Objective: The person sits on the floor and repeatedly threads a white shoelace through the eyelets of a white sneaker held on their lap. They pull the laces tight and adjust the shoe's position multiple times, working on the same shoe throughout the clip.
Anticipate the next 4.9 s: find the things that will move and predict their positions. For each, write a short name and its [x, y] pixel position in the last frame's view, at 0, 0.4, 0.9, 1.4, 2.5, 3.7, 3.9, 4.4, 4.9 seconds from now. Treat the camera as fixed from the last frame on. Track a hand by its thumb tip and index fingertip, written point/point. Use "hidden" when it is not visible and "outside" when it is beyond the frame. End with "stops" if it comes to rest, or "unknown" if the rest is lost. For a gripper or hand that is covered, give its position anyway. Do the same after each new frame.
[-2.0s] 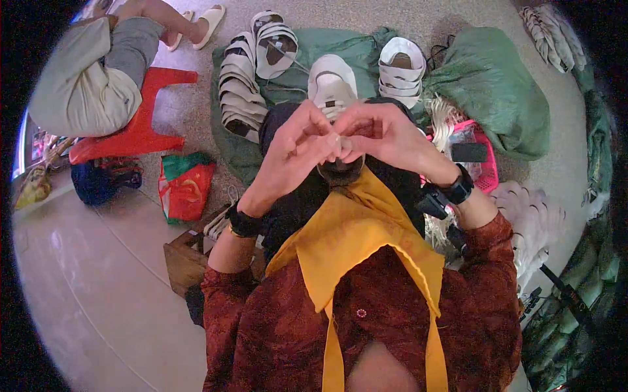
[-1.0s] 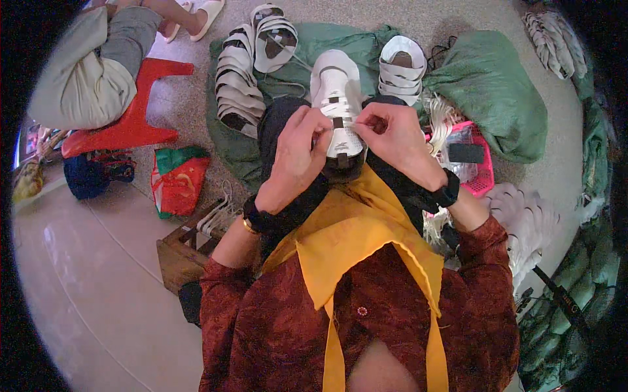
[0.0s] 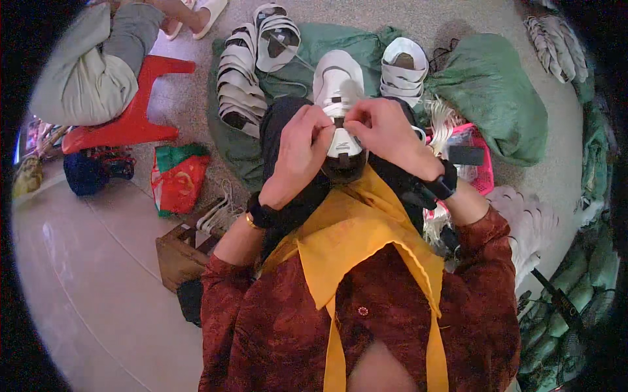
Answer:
white shoelace: [339, 118] [331, 125] [325, 125] [339, 123] [339, 121] [337, 120] [334, 119] [339, 118] [338, 115]
left hand: [330, 127]/[325, 126] [220, 147]/[218, 149] [185, 181]/[180, 180] [304, 138]/[304, 133] [216, 152]/[210, 149] [156, 170]/[153, 169] [162, 154]/[159, 149] [210, 136]/[205, 137] [308, 139]/[304, 142]
right hand: [349, 123]/[351, 119] [374, 118]/[375, 115] [369, 127]/[367, 120] [380, 129]/[379, 123] [473, 132]/[470, 123] [503, 131]/[499, 125] [480, 125]/[480, 128] [469, 102]/[457, 98] [373, 121]/[368, 114]

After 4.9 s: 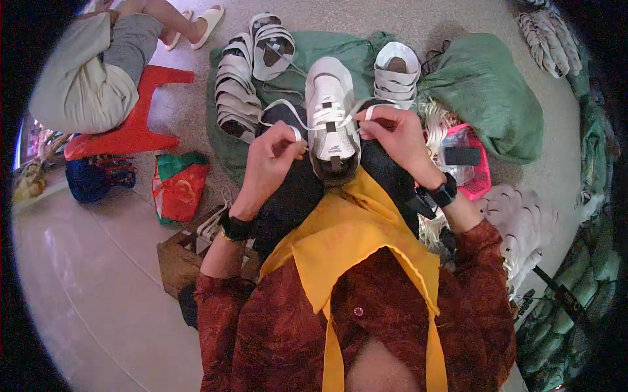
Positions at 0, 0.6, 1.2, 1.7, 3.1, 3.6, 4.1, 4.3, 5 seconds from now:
white shoelace: [331, 120] [331, 121] [332, 121] [329, 123] [332, 118] [325, 118] [329, 123] [337, 138] [340, 141]
left hand: [302, 144]/[298, 147] [302, 138]/[299, 140] [306, 135]/[302, 138] [309, 137]/[303, 139] [311, 142]/[308, 133] [311, 140]/[307, 136] [308, 139]/[301, 136] [310, 139]/[301, 137] [327, 146]/[325, 148]
right hand: [365, 124]/[360, 118] [357, 127]/[359, 123] [362, 128]/[362, 125] [360, 131]/[360, 127] [364, 144]/[357, 131] [335, 144]/[336, 137] [356, 149]/[361, 145] [452, 182]/[453, 174] [423, 154]/[421, 158]

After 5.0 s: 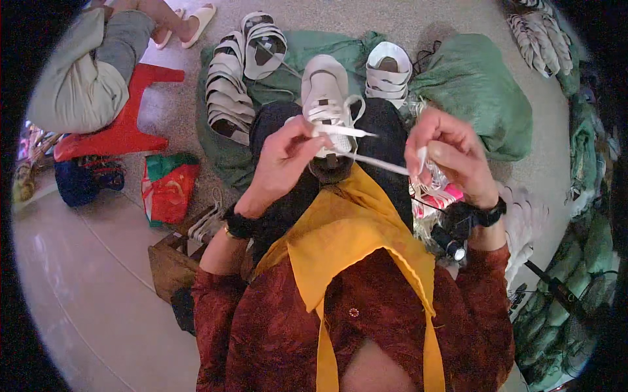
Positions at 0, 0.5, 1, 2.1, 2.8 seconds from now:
left hand: [323, 143]/[321, 144] [262, 152]/[253, 148] [298, 124]/[295, 126] [294, 131]/[288, 132] [286, 125]/[283, 125]
right hand: [423, 149]/[420, 153] [398, 135]/[398, 124] [361, 121]/[357, 115] [381, 124]/[382, 123] [367, 152]/[370, 150]

